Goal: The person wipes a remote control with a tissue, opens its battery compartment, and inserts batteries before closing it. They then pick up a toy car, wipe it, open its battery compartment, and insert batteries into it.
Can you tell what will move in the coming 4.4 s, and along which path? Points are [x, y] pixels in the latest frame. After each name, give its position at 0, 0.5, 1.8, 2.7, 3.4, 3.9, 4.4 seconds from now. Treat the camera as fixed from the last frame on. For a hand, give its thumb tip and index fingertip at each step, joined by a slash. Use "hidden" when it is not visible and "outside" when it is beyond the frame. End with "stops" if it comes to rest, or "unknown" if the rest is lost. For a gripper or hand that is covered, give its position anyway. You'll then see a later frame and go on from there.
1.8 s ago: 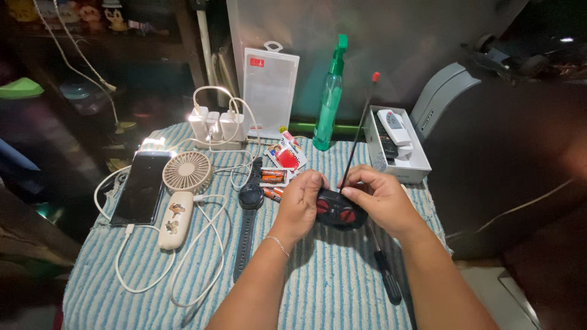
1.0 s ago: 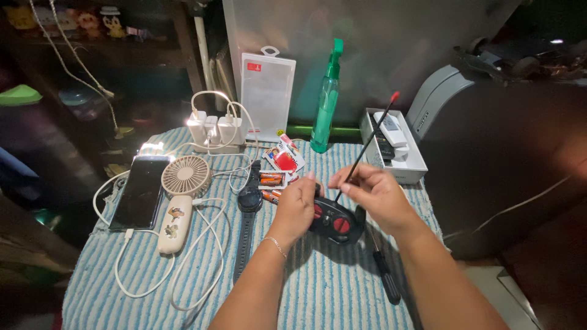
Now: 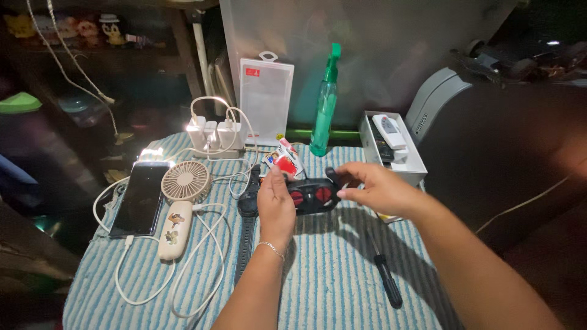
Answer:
black remote controller with red buttons and antenna: [310, 196] [336, 192] [337, 161] [355, 165] stops
black toy car: [514, 62] [514, 62] [514, 62] [514, 62] [514, 62] [514, 62] [538, 40]
left hand: [274, 170]/[293, 182] [297, 172]/[311, 171] [317, 189]/[317, 178] [393, 166]/[376, 125] [457, 115]/[459, 54] [463, 105]/[470, 42] [454, 107]/[447, 50]
right hand: [340, 194]/[333, 176] [363, 195]/[355, 178] [350, 171]/[356, 148] [486, 120]/[501, 89] [558, 97]/outside [528, 99]/[543, 44] [557, 70]/[559, 32]

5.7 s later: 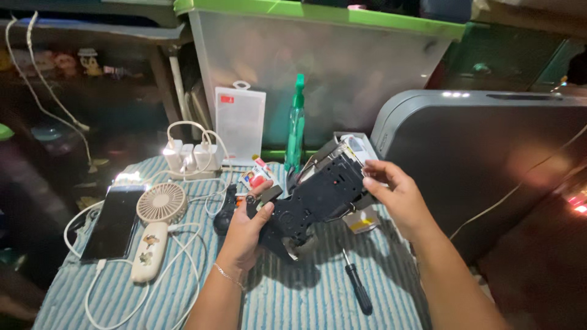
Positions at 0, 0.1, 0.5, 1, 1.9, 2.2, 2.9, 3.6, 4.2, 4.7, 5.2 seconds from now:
black toy car: [312, 202] [310, 203] [309, 202] [295, 180] [306, 215] [300, 216] [302, 213] [291, 204] [274, 216] [289, 220] [289, 217]
white and yellow wiping cloth: [361, 220] [361, 220] [361, 220] [365, 204] [345, 198] [326, 199] [328, 190] [331, 202] [359, 233] [368, 215] [300, 154]
black battery cover of the toy car: [318, 196] [316, 198] [314, 198] [298, 177] [314, 213] [310, 215] [313, 212] [290, 200] [271, 211] [290, 212] [292, 211]
black-handled screwdriver: [355, 279] [355, 279] [355, 279] [355, 279] [355, 279] [355, 279] [355, 279] [355, 279] [355, 279] [363, 236] [370, 245]
left hand: [270, 208]/[270, 187] [271, 204]/[272, 190] [254, 189]/[272, 186] [230, 185]/[256, 179] [250, 188]/[269, 187] [248, 189]/[271, 185] [263, 210]/[278, 190] [198, 191]/[244, 172] [255, 193]/[248, 171] [281, 208]/[276, 182] [285, 213]/[284, 185]
right hand: [365, 182]/[363, 165] [362, 193]/[360, 174] [379, 195]/[374, 184] [362, 211]/[379, 197] [344, 203]/[348, 181] [333, 208]/[330, 195] [331, 206]/[326, 191] [335, 201]/[334, 193] [348, 262]/[353, 244] [365, 243]/[364, 226] [322, 159]/[309, 146]

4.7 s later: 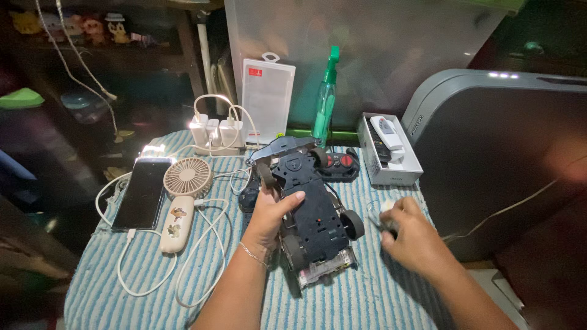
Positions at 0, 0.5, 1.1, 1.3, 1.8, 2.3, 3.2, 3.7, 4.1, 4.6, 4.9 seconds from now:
black toy car: [307, 209] [308, 206] [323, 185] [329, 183] stops
white and yellow wiping cloth: [387, 208] [327, 142] [330, 121] [339, 114] [331, 119] [326, 121] [352, 119] [349, 113] [353, 115] [346, 116] [332, 118]
black battery cover of the toy car: [310, 201] [312, 200] [328, 186] [333, 186] stops
black-handled screwdriver: [380, 229] [395, 237] stops
left hand: [302, 196]/[296, 170] [306, 202]/[305, 174] [324, 183]/[292, 126] [337, 179]/[326, 133] [331, 186]/[296, 124] [333, 187]/[296, 123] [328, 187]/[293, 123] [332, 188]/[294, 128] stops
right hand: [383, 236]/[382, 219] [347, 148]/[336, 134] [345, 134]/[327, 115] [347, 131]/[335, 110] [343, 137]/[327, 114] [345, 132]/[317, 116] [369, 132]/[340, 112] [358, 132]/[340, 109] [364, 125]/[345, 114] [363, 127]/[333, 117] [355, 134]/[330, 124]

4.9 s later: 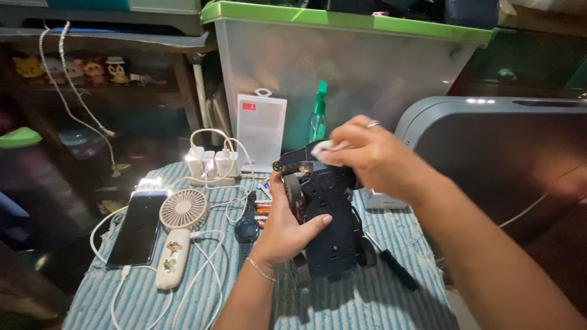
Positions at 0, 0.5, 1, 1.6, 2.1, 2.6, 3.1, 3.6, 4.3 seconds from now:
white and yellow wiping cloth: [326, 151] [303, 157] [308, 150] [311, 170] [308, 184] [329, 162] [341, 153] [320, 154] [326, 186]
left hand: [328, 217]/[293, 161] [329, 220]/[295, 164] [332, 217]/[295, 160] [329, 213]/[292, 160] [329, 213]/[292, 161] [330, 216]/[297, 160] [330, 217]/[299, 161] [333, 218]/[296, 158] [314, 209]/[305, 174]
right hand: [348, 165]/[324, 157] [329, 172]/[304, 162] [331, 168]/[303, 161] [333, 190]/[315, 177] [326, 207]/[310, 182] [345, 168]/[327, 158] [353, 163]/[333, 152] [347, 163]/[320, 154] [332, 207]/[320, 185]

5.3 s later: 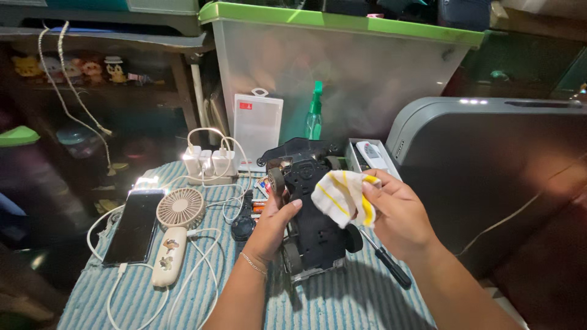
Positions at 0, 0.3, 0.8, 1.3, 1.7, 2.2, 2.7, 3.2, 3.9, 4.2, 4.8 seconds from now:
white and yellow wiping cloth: [345, 196] [348, 206] [315, 217] [309, 171] [304, 154] [315, 144] [319, 173] [319, 189] [374, 221] [368, 227] [370, 223]
left hand: [300, 204]/[294, 172] [300, 204]/[294, 173] [301, 207]/[295, 175] [313, 225]/[302, 180] [315, 226]/[300, 177] [316, 226]/[303, 175] [315, 224]/[302, 176] [311, 225]/[302, 182] [274, 188]/[289, 186] [283, 192]/[294, 182] [281, 190]/[294, 184]
right hand: [367, 185]/[355, 181] [366, 184]/[350, 183] [317, 239]/[318, 214] [320, 196]/[306, 178] [318, 170]/[305, 156] [328, 158]/[313, 149] [332, 197]/[315, 180] [333, 211]/[317, 196] [377, 227]/[374, 216] [368, 231]/[366, 223] [372, 226]/[370, 217]

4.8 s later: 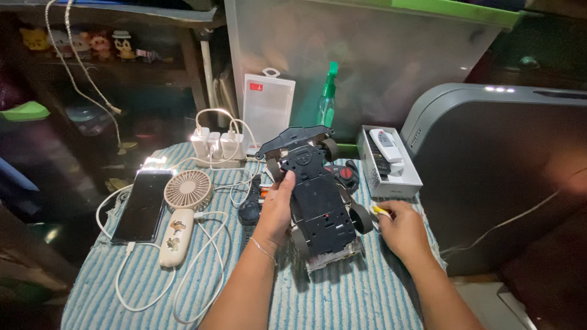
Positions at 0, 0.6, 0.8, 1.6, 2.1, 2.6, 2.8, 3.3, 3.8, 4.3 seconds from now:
white and yellow wiping cloth: [379, 212] [379, 213] [379, 213] hidden hidden hidden hidden [380, 221] [380, 219] [391, 206]
black battery cover of the toy car: [316, 193] [317, 199] [319, 198] [313, 201] [313, 200] [313, 197] [333, 195] [386, 188] hidden hidden
left hand: [289, 174]/[302, 169] [293, 177]/[307, 177] [272, 173]/[311, 170] [280, 175]/[311, 179] [285, 175]/[308, 176] [287, 175]/[305, 174] [286, 174]/[307, 175] [284, 175]/[312, 178] [278, 173]/[307, 174] [280, 172]/[308, 174]
right hand: [381, 215]/[379, 206] [378, 216]/[379, 207] [377, 217]/[379, 208] [322, 201]/[310, 177] [322, 198]/[312, 179] [322, 199]/[316, 176] [330, 204]/[326, 184] [402, 193]/[407, 180] [387, 217]/[383, 201] [395, 207]/[393, 193]

